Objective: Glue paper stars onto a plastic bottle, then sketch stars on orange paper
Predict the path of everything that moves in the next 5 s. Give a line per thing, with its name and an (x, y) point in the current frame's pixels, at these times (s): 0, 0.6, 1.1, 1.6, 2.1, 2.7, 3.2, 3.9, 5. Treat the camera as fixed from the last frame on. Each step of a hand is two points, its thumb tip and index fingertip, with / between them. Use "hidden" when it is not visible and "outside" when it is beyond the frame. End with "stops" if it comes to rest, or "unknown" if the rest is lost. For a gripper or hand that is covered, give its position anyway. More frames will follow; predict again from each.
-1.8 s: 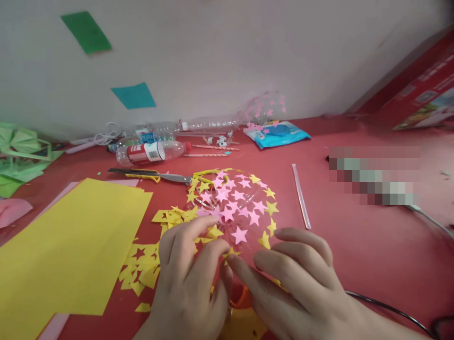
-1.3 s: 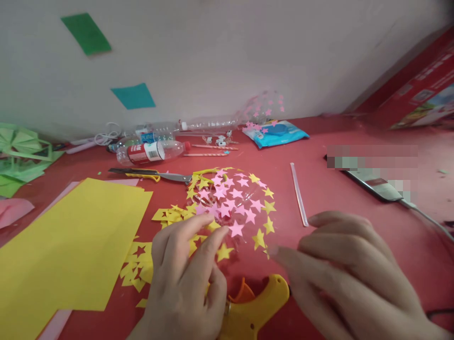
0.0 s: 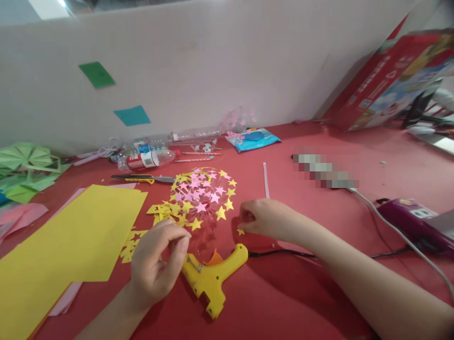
yellow hot glue gun: (213, 276) (213, 276) (213, 276) (213, 276) (213, 276) (208, 280) (211, 289) (196, 300) (204, 296)
yellow paper star: (240, 231) (240, 231) (241, 233) (213, 250) (213, 249) (170, 234) (137, 199) (178, 241) (152, 198)
left hand: (182, 238)/(192, 244) (191, 239)/(199, 253) (200, 243)/(203, 260) (213, 251)/(218, 255) (213, 250)/(219, 252) (163, 238)/(171, 239) (131, 203)/(135, 208) (163, 240)/(169, 255) (144, 203)/(148, 208)
right hand: (244, 226)/(246, 226) (248, 230)/(241, 231) (252, 226)/(244, 230) (220, 248)/(218, 257) (218, 250)/(214, 255) (233, 271)/(214, 272) (235, 275)/(217, 274) (191, 274)/(167, 263) (225, 291)/(216, 291)

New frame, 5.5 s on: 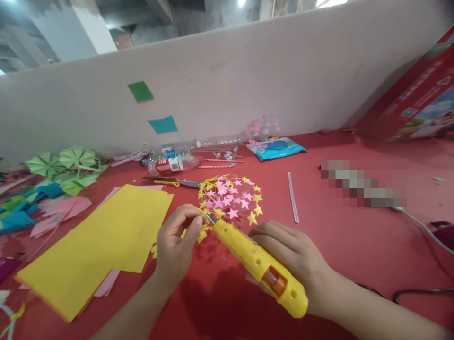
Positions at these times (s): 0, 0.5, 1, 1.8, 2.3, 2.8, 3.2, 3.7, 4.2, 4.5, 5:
yellow hot glue gun: (255, 262) (261, 255) (261, 257) (261, 256) (262, 257) (267, 261) (235, 298) (252, 288) stops
yellow paper star: (202, 213) (206, 216) (205, 216) (205, 215) (205, 215) (201, 216) (198, 213) (237, 251) (247, 232) (247, 228) (244, 225)
left hand: (198, 217)/(203, 224) (200, 220)/(205, 229) (199, 220)/(204, 229) (200, 220)/(205, 231) (200, 220)/(204, 231) (191, 217)/(198, 226) (191, 214)/(196, 221) (232, 248)/(230, 261) (226, 241)/(233, 232) (232, 228)/(238, 216) (232, 225)/(244, 217)
right hand: (250, 269)/(248, 254) (250, 264)/(267, 268) (249, 264)/(269, 271) (249, 264)/(270, 271) (248, 263)/(271, 272) (251, 267)/(273, 272) (251, 293)/(248, 289) (256, 251)/(247, 255) (258, 232)/(252, 236) (256, 227)/(253, 230) (251, 226)/(249, 228)

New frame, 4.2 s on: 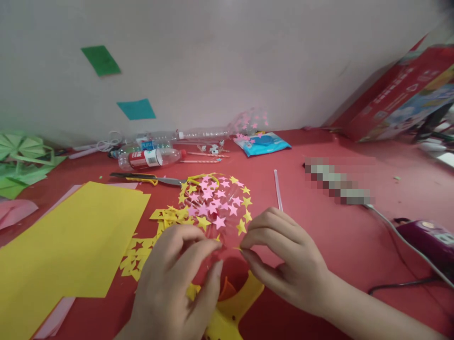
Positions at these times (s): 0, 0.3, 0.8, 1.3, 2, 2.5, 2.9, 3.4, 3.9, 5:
yellow paper star: (236, 249) (236, 242) (233, 239) (232, 237) (230, 235) (230, 235) (231, 237) (236, 227) (238, 227) hidden
left hand: (211, 260)/(220, 249) (218, 241)/(226, 227) (218, 235)/(232, 226) (221, 235)/(231, 231) (219, 235)/(230, 224) (222, 238)/(229, 231) (218, 239)/(229, 236) (218, 241)/(228, 219) (204, 226)/(217, 215) (168, 205)/(166, 199)
right hand: (249, 247)/(243, 254) (247, 239)/(243, 244) (241, 238)/(239, 241) (241, 237)/(239, 240) (238, 236)/(238, 240) (241, 236)/(238, 238) (236, 234)/(238, 239) (244, 231)/(238, 229) (260, 205)/(253, 208) (255, 196)/(249, 191)

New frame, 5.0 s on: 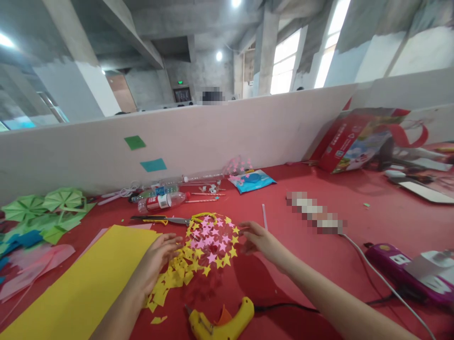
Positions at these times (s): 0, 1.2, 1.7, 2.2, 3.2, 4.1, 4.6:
cut plastic bottle decorated with stars: (212, 240) (217, 225) (215, 232) (214, 230) (200, 218) (209, 215) (211, 225)
yellow hot glue gun: (222, 324) (222, 324) (222, 324) (222, 324) (224, 325) (254, 232) (254, 232)
left hand: (178, 242)/(177, 237) (219, 244)/(208, 224) (205, 239)/(206, 234) unknown
right hand: (242, 231)/(239, 227) (247, 206)/(239, 212) (246, 215)/(241, 217) (239, 260)/(239, 269) (236, 289)/(228, 289) (249, 244)/(242, 245) (230, 252)/(224, 256)

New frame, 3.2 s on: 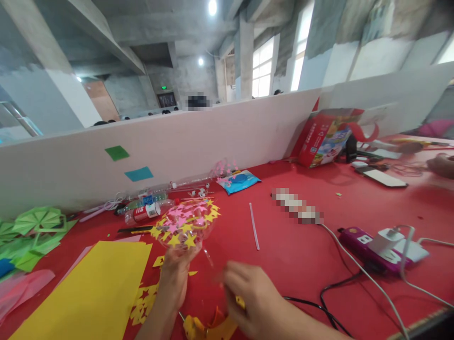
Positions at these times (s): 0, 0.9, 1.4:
cut plastic bottle decorated with stars: (186, 225) (195, 221) (198, 231)
yellow hot glue gun: (215, 327) (239, 232) (239, 232)
left hand: (203, 245)/(195, 241) (207, 244)/(199, 238) (212, 249)/(206, 246)
right hand: (225, 290)/(217, 290) (234, 245)/(228, 246) (218, 255)/(212, 259)

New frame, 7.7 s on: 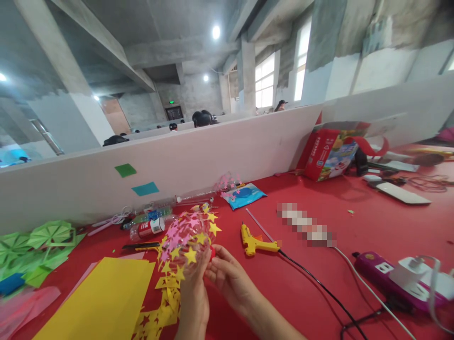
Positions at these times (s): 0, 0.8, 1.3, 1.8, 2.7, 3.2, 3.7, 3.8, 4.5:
red bottle cap: (212, 253) (206, 216) hidden hidden hidden hidden hidden hidden hidden
small white LED light: hidden hidden (204, 207) (219, 212) (214, 247) (209, 253) (210, 254) (210, 255) (210, 258)
right hand: (212, 260)/(212, 250) (198, 219)/(200, 215) (201, 205)/(203, 201) (218, 211)/(220, 210) (215, 251)/(214, 246) (213, 250)/(213, 248) (216, 250)/(212, 247) (216, 250)/(212, 243) (221, 240)/(225, 243)

